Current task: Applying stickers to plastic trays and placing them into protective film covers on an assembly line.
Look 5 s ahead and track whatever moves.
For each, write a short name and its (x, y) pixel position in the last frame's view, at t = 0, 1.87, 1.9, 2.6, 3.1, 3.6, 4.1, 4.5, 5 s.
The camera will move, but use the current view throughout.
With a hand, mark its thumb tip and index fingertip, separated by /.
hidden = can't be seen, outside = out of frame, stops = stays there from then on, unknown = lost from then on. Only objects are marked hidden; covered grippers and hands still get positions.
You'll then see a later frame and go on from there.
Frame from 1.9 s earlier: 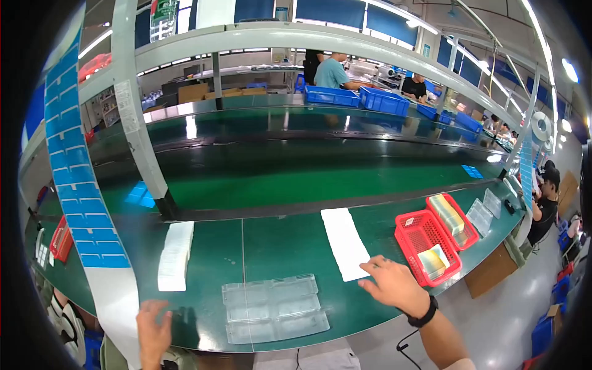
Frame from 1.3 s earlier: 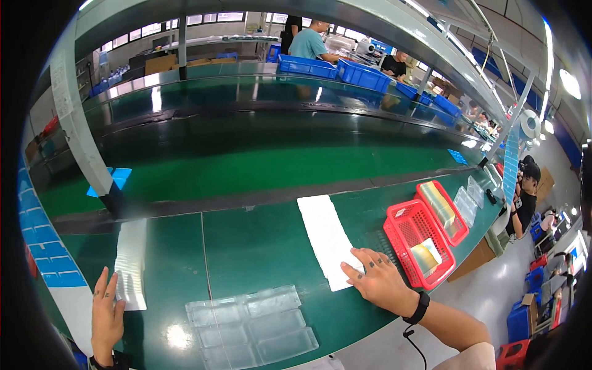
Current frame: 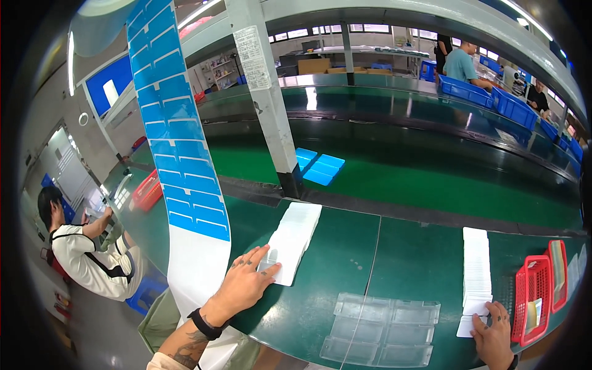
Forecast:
white rounded card: (279, 276) (299, 298) (304, 299) (363, 338) (363, 338) (362, 311) (369, 319) (373, 309) (371, 310)
white rounded card: (469, 327) (468, 339) (468, 338) (417, 344) (402, 358) (417, 324) (409, 325) (405, 312) (410, 315)
left hand: (271, 281)/(279, 267) (290, 289)/(313, 297) (297, 289)/(319, 300) (365, 345)/(365, 336) (362, 346)/(362, 337) (362, 319)/(362, 310) (357, 319)/(369, 313) (364, 309)/(373, 296) (359, 333)/(365, 307)
right hand: (478, 331)/(478, 316) (479, 330)/(463, 338) (476, 330)/(460, 339) (414, 351)/(417, 345) (415, 354)/(410, 350) (415, 328)/(418, 324) (408, 329)/(412, 325) (411, 314)/(411, 298) (402, 340)/(416, 312)

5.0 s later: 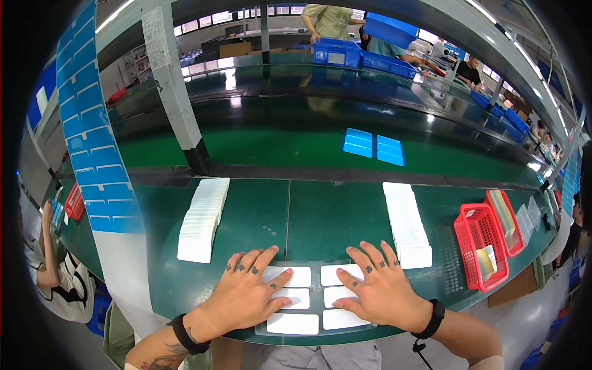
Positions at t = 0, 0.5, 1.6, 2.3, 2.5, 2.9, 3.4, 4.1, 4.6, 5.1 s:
long backing strip of blue film stickers: (99, 174) (99, 174) (99, 174) (99, 174) (99, 174) (99, 174) (99, 174) (99, 174) (125, 145) (102, 182)
left hand: (288, 302)/(287, 274) (297, 337)/(292, 299) (296, 356)/(286, 327) (306, 346)/(288, 304) (303, 336)/(288, 297) (301, 319)/(286, 281) (309, 313)/(293, 275) (141, 277)/(123, 251) (118, 239)/(97, 228) (119, 301)/(124, 310)
right hand: (337, 303)/(344, 272) (337, 340)/(346, 303) (344, 362)/(350, 330) (336, 346)/(348, 305) (337, 339)/(349, 297) (331, 317)/(344, 281) (333, 320)/(342, 282) (379, 355)/(377, 324) outside/(322, 360) outside

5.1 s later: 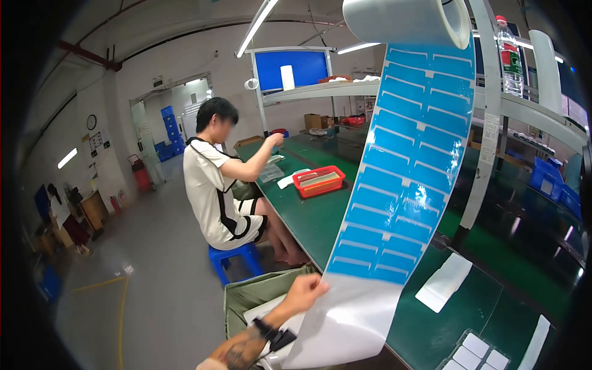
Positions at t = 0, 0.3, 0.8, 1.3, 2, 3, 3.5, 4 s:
long backing strip of blue film stickers: (398, 203) (403, 230) (440, 221) (391, 180) (429, 209) stops
blue film sheet: hidden hidden (420, 354) outside outside (482, 365) stops
left hand: (328, 285)/(321, 292) outside (324, 364)/(330, 355) (322, 350)/(322, 334) outside (461, 338)/(462, 337) (460, 335)/(462, 333) (460, 340)/(459, 338)
right hand: outside outside/(342, 369) outside unknown

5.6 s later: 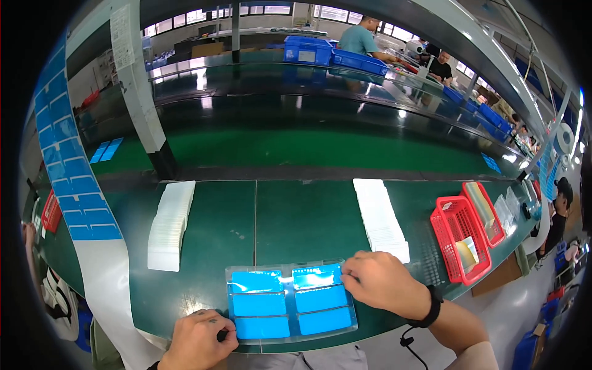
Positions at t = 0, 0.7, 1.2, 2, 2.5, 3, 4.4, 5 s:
blue film sheet: (290, 301) (291, 300) (291, 302) (292, 301) (292, 301) (288, 303) (291, 300) (329, 244)
left hand: (232, 336)/(231, 331) (229, 331)/(228, 328) (267, 324)/(270, 309) (248, 322)/(248, 304) (246, 346)/(234, 307) (254, 348)/(225, 298) (252, 266)/(254, 263) (188, 309)/(185, 297)
right hand: (351, 277)/(355, 275) (360, 319)/(360, 319) (330, 316)/(323, 305) (347, 308)/(338, 290) (349, 301)/(356, 288) (337, 290)/(359, 305) (347, 294)/(367, 307) (367, 178)/(397, 198)

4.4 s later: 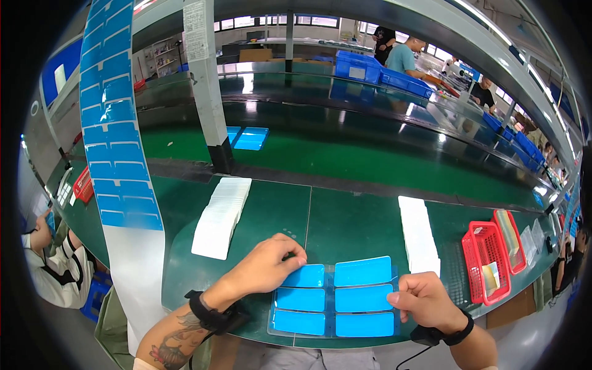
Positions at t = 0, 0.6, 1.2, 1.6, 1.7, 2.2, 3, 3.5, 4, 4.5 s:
blue film sheet: (333, 298) (384, 244) (390, 150) stops
white rounded card: hidden hidden (211, 248) (218, 250) (217, 250) (217, 260) (219, 270) (209, 277) (280, 292) (315, 313)
white rounded card: hidden hidden (426, 270) (426, 270) (426, 270) (426, 270) (433, 271) (439, 288) (387, 302) (359, 316)
left hand: (301, 263)/(302, 261) (229, 295)/(229, 285) (198, 266)/(198, 250) (211, 251)/(215, 231) (210, 251)/(215, 231) (210, 264)/(216, 243) (207, 279)/(213, 261) (204, 277)/(197, 273) (280, 290)/(288, 292) (311, 319)/(311, 310)
right hand: (386, 296)/(401, 309) (421, 192)/(441, 211) (447, 219)/(455, 223) (433, 303)/(439, 291) (433, 300)/(439, 289) (433, 284)/(436, 282) (431, 277)/(433, 262) (435, 282)/(426, 282) (382, 304)/(378, 295) (362, 315)/(360, 311)

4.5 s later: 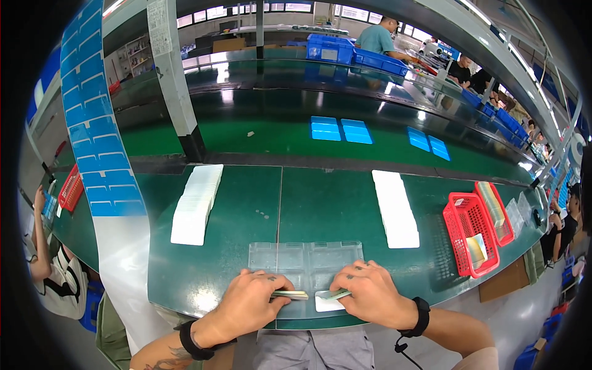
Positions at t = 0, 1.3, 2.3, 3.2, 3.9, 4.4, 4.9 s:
long backing strip of blue film stickers: (105, 159) (105, 159) (105, 159) (105, 159) (105, 159) (105, 159) (118, 143)
white rounded card: (290, 294) (282, 253) (286, 257) (273, 258) stops
white rounded card: (337, 294) (326, 249) (330, 256) stops
left hand: (288, 300)/(287, 292) (269, 260)/(281, 250) (284, 293)/(278, 262) (282, 336)/(273, 297) (294, 335)/(285, 299) (289, 301)/(282, 265) (106, 222)/(95, 213)
right hand: (340, 293)/(338, 289) (339, 255)/(332, 248) (336, 294)/(343, 259) (335, 337)/(341, 296) (323, 331)/(336, 288) (332, 288)/(337, 256) (362, 350)/(351, 331)

